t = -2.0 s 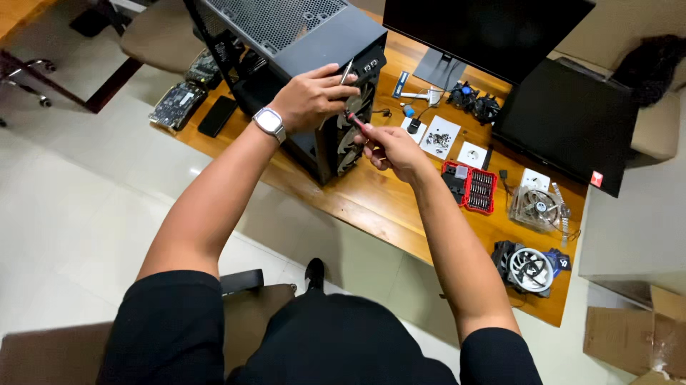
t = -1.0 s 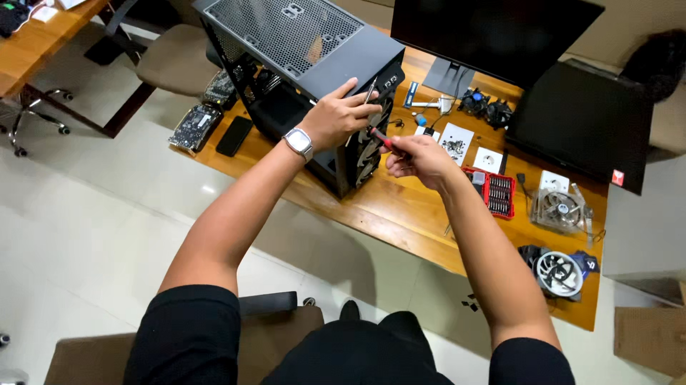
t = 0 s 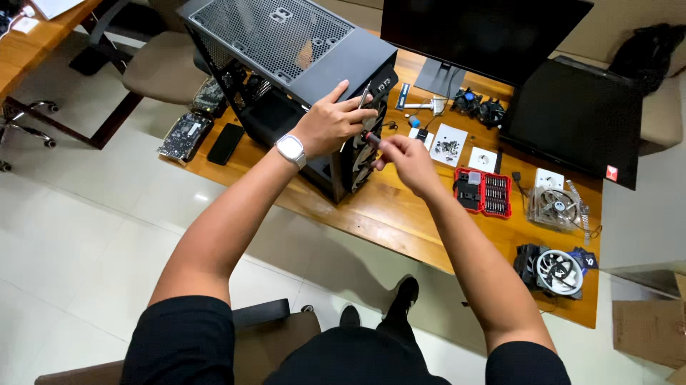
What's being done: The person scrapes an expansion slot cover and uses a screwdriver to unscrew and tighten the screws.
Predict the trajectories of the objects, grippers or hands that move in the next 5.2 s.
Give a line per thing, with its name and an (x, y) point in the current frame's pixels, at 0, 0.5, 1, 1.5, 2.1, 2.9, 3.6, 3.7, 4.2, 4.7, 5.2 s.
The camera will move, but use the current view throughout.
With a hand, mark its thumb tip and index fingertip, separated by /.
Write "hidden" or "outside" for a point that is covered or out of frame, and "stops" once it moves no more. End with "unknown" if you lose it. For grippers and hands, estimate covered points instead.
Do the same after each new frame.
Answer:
red-handled screwdriver: (374, 140) (375, 141) (372, 139) (372, 146) (373, 138) (373, 202) (358, 176) (358, 175) (378, 171) (379, 153) (385, 138)
metal expansion slot cover: (359, 107) (359, 104) (359, 105) (356, 108) (353, 112) (352, 112) (353, 110) (353, 110) (353, 110) (353, 110) (385, 97)
left hand: (361, 124)/(357, 128) (361, 126)/(357, 129) (362, 126)/(357, 129) (364, 129)/(356, 130) (365, 129)/(356, 129) (367, 128)/(360, 127) (373, 128)/(360, 127) (373, 127)/(361, 126) (374, 129)/(360, 127) (373, 127)/(360, 127) (395, 129)/(388, 127)
right hand: (380, 143)/(374, 148) (372, 148)/(376, 148) (376, 145)/(374, 132) (381, 156)/(372, 156) (376, 142)/(375, 147) (373, 197)/(371, 174) (353, 177)/(353, 155) (354, 177)/(354, 155) (377, 165)/(380, 143) (377, 148)/(379, 128) (382, 142)/(379, 133)

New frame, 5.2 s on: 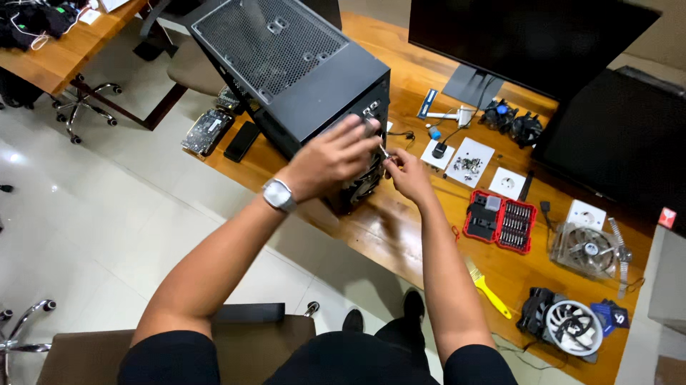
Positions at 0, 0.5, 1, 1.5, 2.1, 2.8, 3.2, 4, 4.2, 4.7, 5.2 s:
red-handled screwdriver: (388, 157) (392, 164) (398, 166) (399, 163) (397, 160) (397, 160) (404, 166) (400, 171) (407, 183) (413, 264) (372, 221)
metal expansion slot cover: (368, 126) (397, 122) (397, 121) (395, 122) (393, 125) (394, 126) (392, 126) (397, 131) (398, 129) (377, 245) (314, 200)
left hand: (376, 162)/(369, 158) (395, 153)/(388, 138) (389, 146)/(386, 136) (392, 150)/(389, 144) (395, 148)/(390, 144) (389, 147)/(383, 139) (391, 153)/(384, 144) (391, 153)/(388, 149) (399, 160)/(398, 156) (390, 239)/(389, 236) (328, 199)/(309, 184)
right hand: (385, 161)/(382, 151) (386, 167)/(380, 165) (396, 161)/(391, 169) (396, 155)/(388, 162) (392, 157)/(392, 165) (394, 162)/(395, 157) (394, 156)/(387, 161) (396, 162)/(389, 165) (401, 173)/(392, 170) (409, 258)/(389, 243) (372, 225)/(360, 200)

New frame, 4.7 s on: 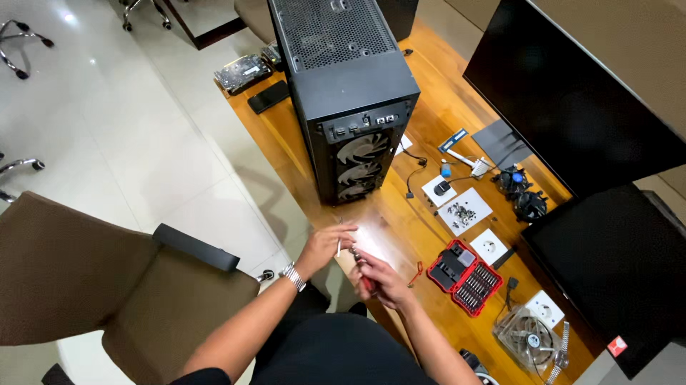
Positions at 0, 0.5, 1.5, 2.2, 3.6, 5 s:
red-handled screwdriver: (364, 277) (345, 222) (341, 198) (352, 193) (356, 191) (351, 191)
metal expansion slot cover: (340, 245) (303, 179) (309, 148) (307, 141) (313, 146) (310, 148)
left hand: (354, 246)/(355, 243) (316, 183)/(305, 163) (334, 170)/(321, 158) (331, 163)/(321, 153) (342, 172)/(332, 158) (339, 171)/(327, 159)
right hand: (362, 270)/(352, 249) (343, 225)/(344, 198) (336, 200)/(350, 180) (353, 184)/(349, 187) (352, 185)/(348, 192) (347, 192)/(351, 197)

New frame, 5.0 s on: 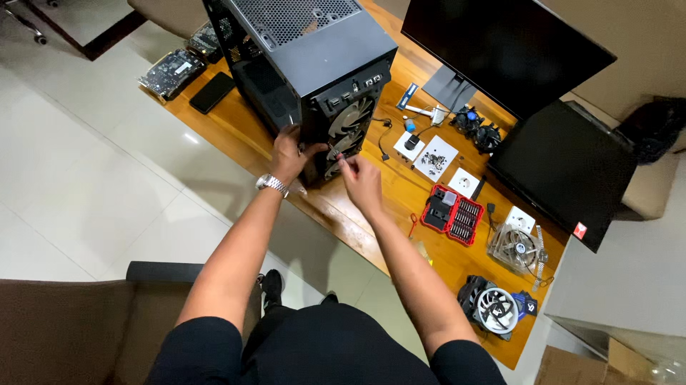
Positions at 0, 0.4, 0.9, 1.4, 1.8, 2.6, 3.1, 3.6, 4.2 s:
red-handled screwdriver: (343, 161) (352, 230) (349, 278) (387, 268) (384, 271) (382, 263) (378, 234) (376, 231) (408, 261)
metal expansion slot cover: (293, 128) (298, 162) (305, 201) (311, 238) (321, 241) (322, 222) (328, 203) (307, 204) (324, 265)
left hand: (328, 144)/(311, 136) (289, 173)/(291, 175) (337, 243)/(344, 234) (314, 233)/(323, 225) (323, 249)/(334, 228) (330, 216)/(342, 223) (340, 198)/(333, 226) (314, 200)/(326, 210) (320, 263)/(326, 252)
right hand: (341, 163)/(344, 168) (350, 222)/(346, 222) (346, 275)/(347, 268) (386, 263)/(388, 260) (384, 267)/(384, 266) (382, 258)/(382, 255) (377, 229)/(379, 229) (372, 227)/(374, 225) (400, 261)/(401, 257)

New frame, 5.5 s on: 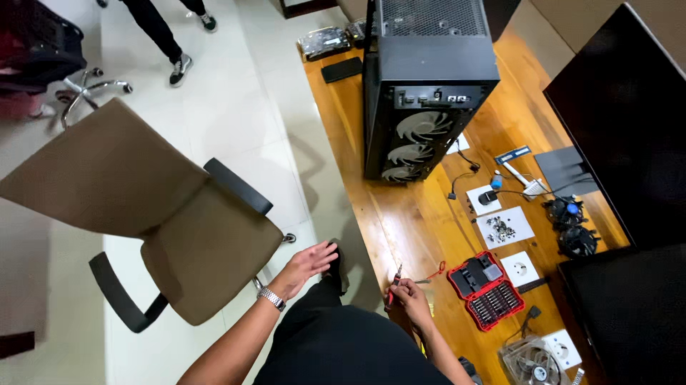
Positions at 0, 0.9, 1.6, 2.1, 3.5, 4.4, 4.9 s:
red-handled screwdriver: (393, 289) (416, 261) (412, 190) (411, 190) (402, 233) (410, 217) (413, 195)
metal expansion slot cover: hidden (358, 270) (312, 276) (316, 269) (319, 252) hidden hidden
left hand: (317, 253)/(328, 242) (368, 270)/(371, 257) (328, 284)/(328, 270) (332, 279)/(332, 264) (332, 262)/(335, 250) (418, 171)/(433, 129) unknown
right hand: (391, 286)/(393, 288) (407, 260)/(415, 239) (412, 187)/(423, 166) (411, 189)/(421, 169) (400, 235)/(408, 211) (407, 216)/(417, 193) (410, 193)/(419, 174)

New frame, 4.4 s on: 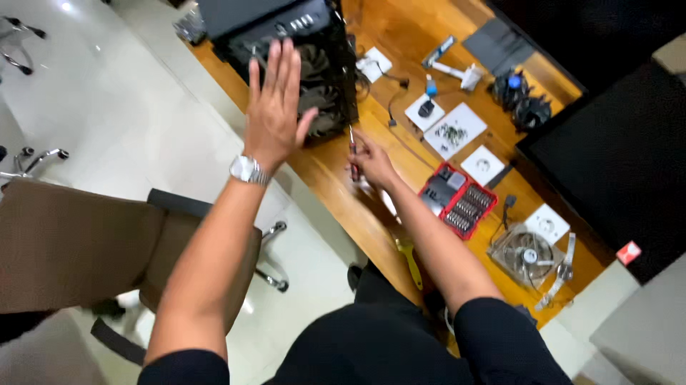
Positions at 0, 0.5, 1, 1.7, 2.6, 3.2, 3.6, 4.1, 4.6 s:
red-handled screwdriver: (354, 156) (346, 133) (350, 121) (354, 133) (353, 134) (355, 132) (353, 135) (353, 131) (358, 227)
right hand: (349, 156)/(351, 129) (343, 132)/(343, 108) (347, 121)/(350, 113) (354, 121)/(353, 124) (354, 124)/(344, 134) (351, 134)/(359, 131) (357, 128)/(343, 134) (353, 125)/(349, 135) (354, 220)/(351, 209)

